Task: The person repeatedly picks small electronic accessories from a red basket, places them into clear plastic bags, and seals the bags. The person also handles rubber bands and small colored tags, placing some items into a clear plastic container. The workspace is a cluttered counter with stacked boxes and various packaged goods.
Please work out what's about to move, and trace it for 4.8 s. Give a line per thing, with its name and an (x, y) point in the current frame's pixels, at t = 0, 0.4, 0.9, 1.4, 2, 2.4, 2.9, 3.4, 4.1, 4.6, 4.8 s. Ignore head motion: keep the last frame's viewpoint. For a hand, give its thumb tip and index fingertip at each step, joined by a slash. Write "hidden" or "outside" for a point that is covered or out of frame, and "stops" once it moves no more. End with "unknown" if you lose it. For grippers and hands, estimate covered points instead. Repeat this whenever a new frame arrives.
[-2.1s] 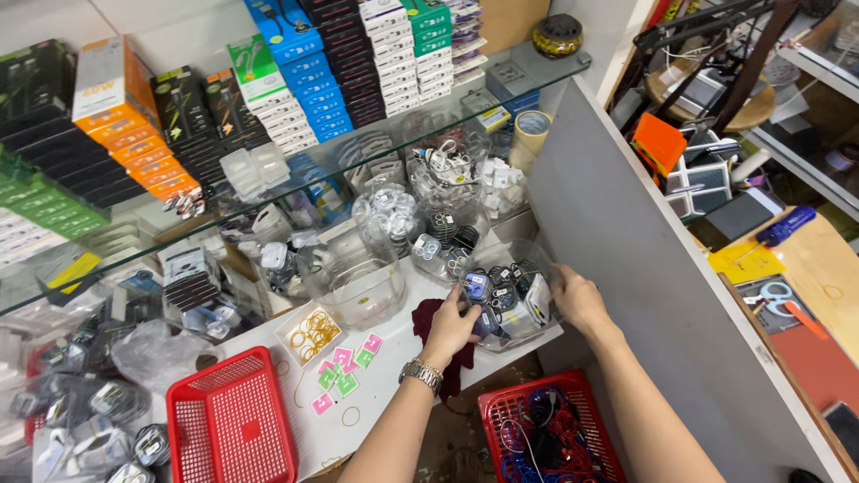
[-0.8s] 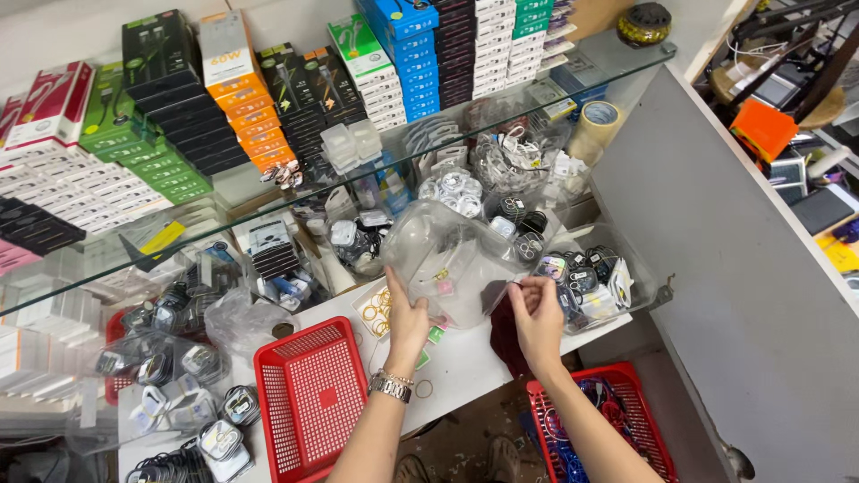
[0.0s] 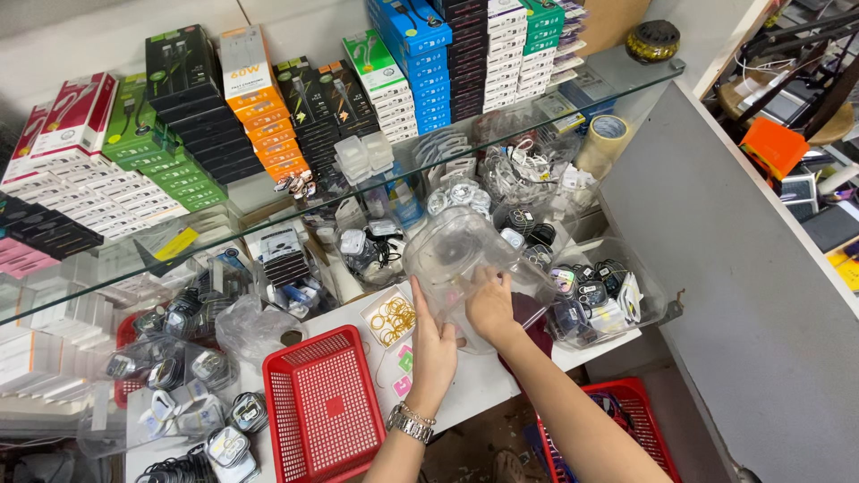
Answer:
empty clear plastic container: (476, 272) (448, 257) (426, 264) (409, 247) (431, 278) (475, 293) (475, 328) stops
small pink and green sticker tag: (447, 338) (447, 338) (447, 338) (440, 334) (496, 298) (539, 270) (445, 278) (448, 279) (440, 271) (426, 280) (435, 278)
left hand: (449, 323)/(409, 274) (424, 303)/(383, 266) (391, 315)/(356, 275) (378, 299)/(345, 267) (389, 307)/(386, 287) (438, 317)/(434, 299) (439, 292)/(430, 281) (443, 290)/(444, 276) (436, 276)/(437, 266) (426, 287)/(425, 274) (432, 289)/(428, 277)
right hand: (472, 298)/(467, 283) (486, 276)/(478, 263) (504, 339)/(509, 305) (453, 341)/(450, 323) (445, 353)/(445, 340) (537, 281)/(540, 281) (447, 300)/(445, 295) (454, 291)/(449, 286) (451, 286)/(443, 278) (436, 292)/(432, 286) (440, 288)/(439, 288)

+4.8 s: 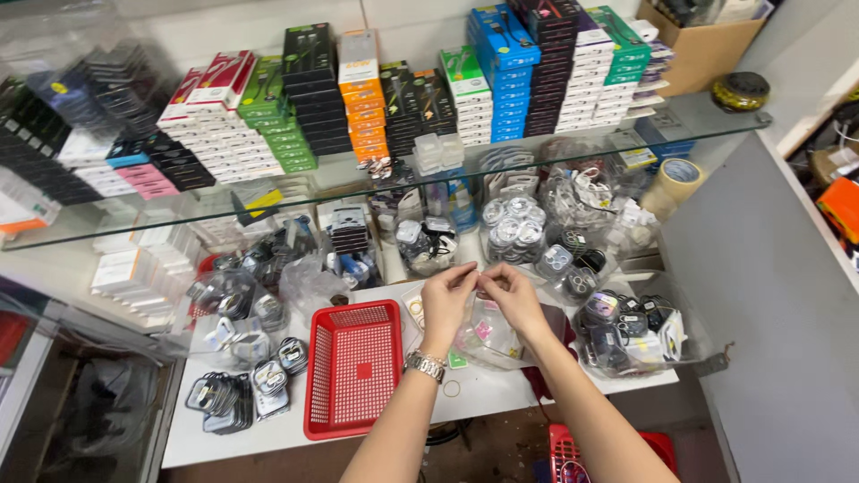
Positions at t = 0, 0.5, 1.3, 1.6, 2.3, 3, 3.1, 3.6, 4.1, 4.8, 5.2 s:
empty clear plastic container: (507, 329) (507, 329) (507, 329) (507, 329) (507, 329) (507, 329) (507, 329) (507, 329) (507, 329) (507, 329) (521, 314)
small pink and green sticker tag: (478, 274) (474, 279) (447, 277) (450, 271) (408, 284) (397, 283) (398, 283) (403, 276) (403, 276) (480, 276) (494, 294)
left hand: (475, 274)/(473, 264) (458, 276)/(462, 265) (446, 284)/(442, 280) (434, 286)/(429, 280) (399, 297)/(394, 291) (390, 284)/(391, 288) (390, 285)/(390, 289) (395, 281)/(397, 282) (393, 283)/(396, 278) (418, 313)/(414, 305) (481, 298)/(488, 266)
right hand: (482, 278)/(481, 279) (492, 272)/(485, 273) (452, 273)/(455, 279) (459, 251)/(461, 255) (424, 287)/(420, 292) (400, 286)/(410, 286) (400, 285)/(409, 284) (412, 275)/(417, 281) (395, 282)/(406, 269) (484, 273)/(487, 271) (527, 326)/(523, 318)

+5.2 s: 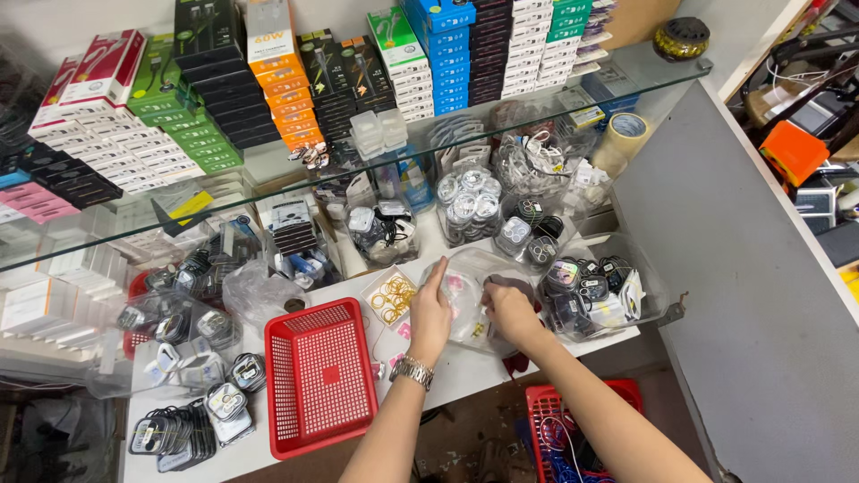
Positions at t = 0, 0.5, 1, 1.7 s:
left hand: (441, 289)/(444, 254) (459, 309)/(471, 271) stops
right hand: (492, 307)/(487, 300) (482, 308)/(480, 302) (483, 325)/(483, 321) (478, 332)/(476, 327)

